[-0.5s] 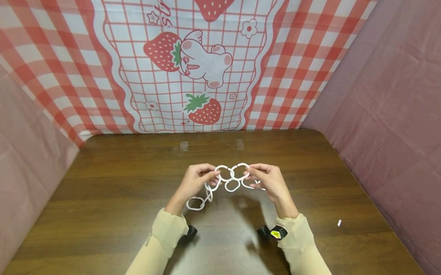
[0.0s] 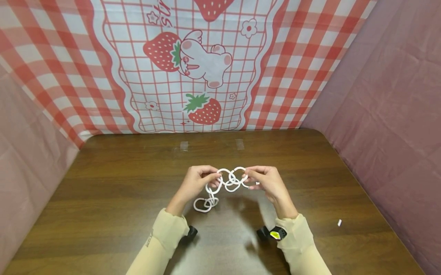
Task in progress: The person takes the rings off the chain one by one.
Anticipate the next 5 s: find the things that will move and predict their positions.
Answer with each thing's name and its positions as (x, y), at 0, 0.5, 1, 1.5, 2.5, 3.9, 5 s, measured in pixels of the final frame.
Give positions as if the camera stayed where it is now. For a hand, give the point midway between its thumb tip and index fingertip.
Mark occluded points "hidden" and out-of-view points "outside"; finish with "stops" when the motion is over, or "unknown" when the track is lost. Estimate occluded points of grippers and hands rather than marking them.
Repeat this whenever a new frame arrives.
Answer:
white plastic ring: (238, 175) (235, 179) (236, 180) (238, 180) (247, 175) (242, 193) (242, 194)
right hand: (249, 171) (246, 175) (247, 175) (248, 175) (258, 173) (255, 189) (248, 178)

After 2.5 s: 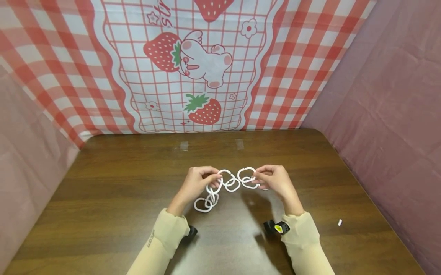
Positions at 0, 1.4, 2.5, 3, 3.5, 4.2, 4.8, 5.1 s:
white plastic ring: (247, 175) (242, 193) stops
white plastic ring: (226, 177) (226, 178) (228, 178) (232, 180) (234, 179) (241, 173) stops
white plastic ring: (214, 186) (216, 187) (217, 186) (221, 188) (223, 187) (227, 177) stops
left hand: (226, 175) (227, 176) (229, 177) (232, 178) (236, 183) (232, 176) (229, 176) (226, 172)
right hand: (258, 173) (255, 189) (248, 178) (243, 181) (245, 178) (252, 173) stops

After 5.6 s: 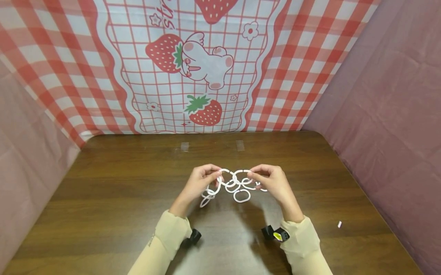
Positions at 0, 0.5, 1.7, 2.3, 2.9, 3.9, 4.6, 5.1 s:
white plastic ring: (243, 176) (242, 176) (238, 179) (236, 183) (237, 184) (239, 187) (247, 192) (256, 192)
white plastic ring: (226, 177) (226, 177) (229, 181) stops
right hand: (253, 173) (252, 173) (246, 175) (245, 177) (244, 178) (245, 180) (254, 183) (265, 187)

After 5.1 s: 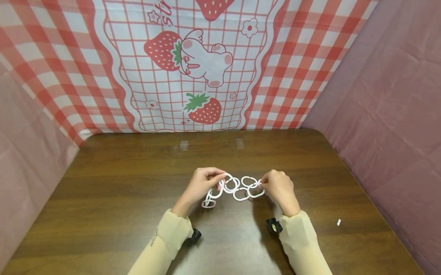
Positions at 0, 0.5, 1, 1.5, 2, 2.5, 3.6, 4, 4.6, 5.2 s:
white plastic ring chain: (216, 191) (216, 191) (216, 191) (217, 191) (218, 190) (222, 190) (225, 179) (220, 176) stops
white plastic ring: (229, 182) (229, 182) (229, 182) (229, 182) (229, 180) (232, 179) (238, 170) (242, 167) (245, 169) (244, 172)
right hand: (264, 185) (268, 189) (265, 192) (256, 176) (246, 177) (242, 181) (249, 172) (252, 169) stops

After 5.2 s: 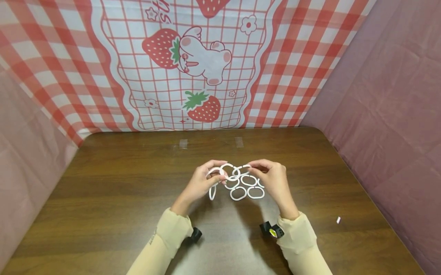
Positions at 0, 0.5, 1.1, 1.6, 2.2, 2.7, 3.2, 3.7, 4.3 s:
white plastic ring chain: (220, 176) (221, 179) (222, 182) stops
white plastic ring: (243, 170) (241, 175) (240, 178) (241, 181) (243, 182) (243, 183) (244, 183) (246, 181) (257, 179)
left hand: (230, 170) (234, 174) (236, 177) (237, 179) (238, 180) (238, 181) (239, 182) (236, 178) (235, 177)
right hand: (252, 166) (249, 167) (248, 171) (249, 175) (250, 177) (250, 178) (251, 178) (253, 176) (266, 174)

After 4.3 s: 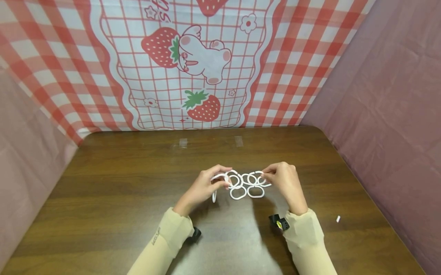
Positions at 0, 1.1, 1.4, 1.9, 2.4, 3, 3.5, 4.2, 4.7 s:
white plastic ring chain: (223, 182) (222, 181) (221, 181) (222, 180) (221, 179) (227, 174) (232, 175) (233, 178) (232, 178)
white plastic ring: (257, 179) (272, 192) stops
right hand: (266, 174) (284, 189) (283, 191) (276, 176) (250, 172) (247, 172) (252, 168) (253, 165) (248, 170)

